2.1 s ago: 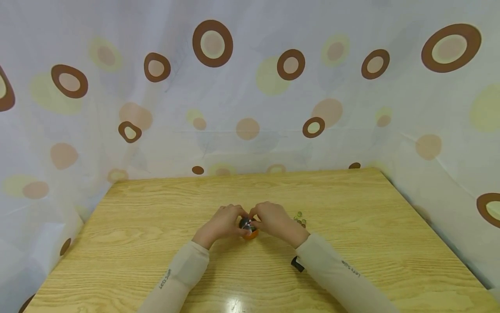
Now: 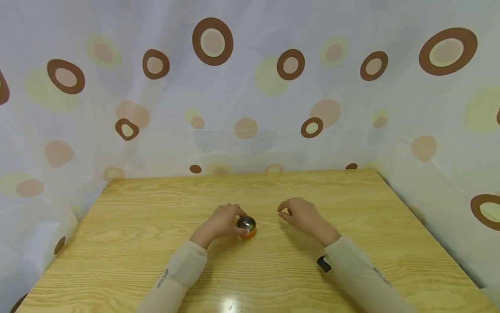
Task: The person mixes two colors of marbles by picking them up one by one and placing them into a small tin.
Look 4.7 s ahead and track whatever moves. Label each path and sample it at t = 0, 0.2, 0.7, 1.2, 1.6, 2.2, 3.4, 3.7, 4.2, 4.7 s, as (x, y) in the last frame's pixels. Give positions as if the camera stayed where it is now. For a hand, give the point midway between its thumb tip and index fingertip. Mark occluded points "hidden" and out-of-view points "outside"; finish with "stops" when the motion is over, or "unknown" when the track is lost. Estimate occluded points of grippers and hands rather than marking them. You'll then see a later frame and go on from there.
yellow glass marble: (297, 214) (297, 214) (297, 214) (297, 214) (298, 213) (296, 210) (278, 209) (273, 212) (256, 217) (251, 220)
right hand: (283, 212) (292, 210) (301, 210) (301, 212) (300, 212) (299, 208) (282, 208) (276, 212) (261, 217) (256, 221)

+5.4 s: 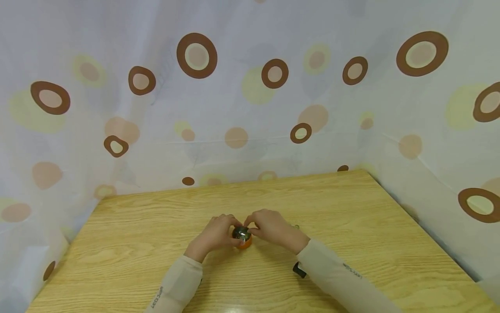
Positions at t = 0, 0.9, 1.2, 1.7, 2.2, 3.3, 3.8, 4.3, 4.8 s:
yellow-green glass marble: (289, 225) (289, 225) (289, 225) (289, 225) (289, 223) (282, 220) (271, 221) (261, 222) (253, 223)
right hand: (252, 227) (280, 216) (290, 216) (293, 221) (293, 222) (286, 220) (276, 221) (266, 221) (258, 223)

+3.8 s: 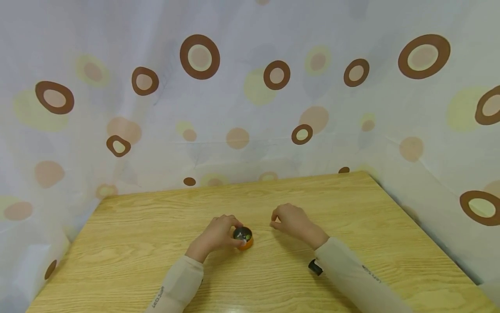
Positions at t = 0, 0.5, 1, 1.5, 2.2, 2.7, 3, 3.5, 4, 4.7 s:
yellow-green glass marble: (272, 222) (262, 222) (254, 224) (244, 228) hidden hidden hidden hidden hidden hidden
right hand: (277, 221) (267, 222) (259, 224) (248, 229) (247, 232) (253, 226) (262, 222) (278, 217) (293, 220) (301, 223)

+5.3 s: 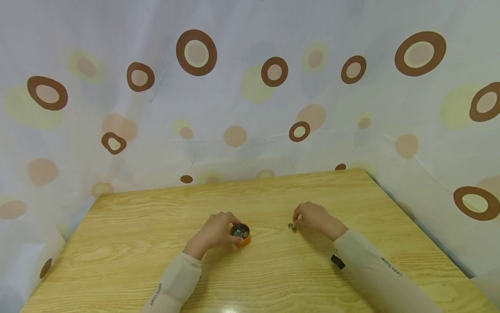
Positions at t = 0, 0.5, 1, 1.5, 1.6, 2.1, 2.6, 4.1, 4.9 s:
olive glass marble: (295, 221) (295, 220) (278, 215) (261, 218) (257, 219) (243, 224) (240, 227) hidden hidden
right hand: (299, 220) (298, 217) (283, 214) (266, 218) (262, 218) (250, 223) (246, 226) (273, 211) (292, 218)

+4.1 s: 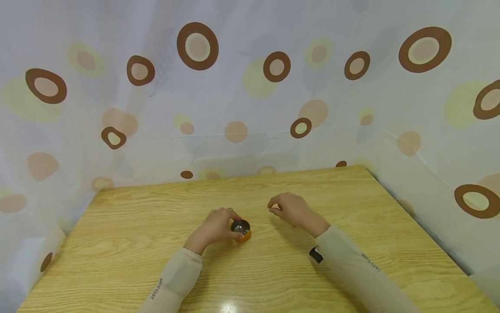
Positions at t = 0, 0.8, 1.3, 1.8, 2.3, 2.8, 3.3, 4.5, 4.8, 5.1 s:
dark green glass marble: (291, 221) (291, 221) (289, 221) (288, 219) (280, 214) (269, 213) (258, 216) hidden hidden hidden
right hand: (274, 208) (292, 215) (293, 220) (291, 219) (284, 214) (274, 213) (263, 216) (245, 224) (245, 222) (251, 220)

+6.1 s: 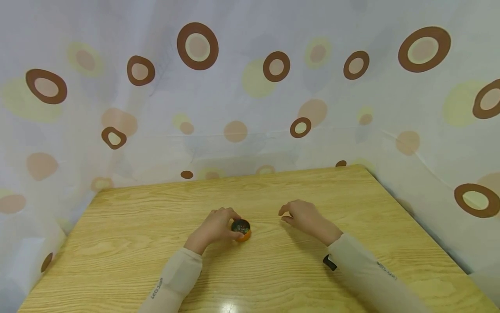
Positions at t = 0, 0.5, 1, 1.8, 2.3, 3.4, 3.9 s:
dark green glass marble: (294, 225) (294, 225) (294, 226) (276, 221) (258, 219) (245, 223) hidden
right hand: (285, 216) (299, 220) (298, 225) (282, 220) (263, 219) (252, 221) (256, 219)

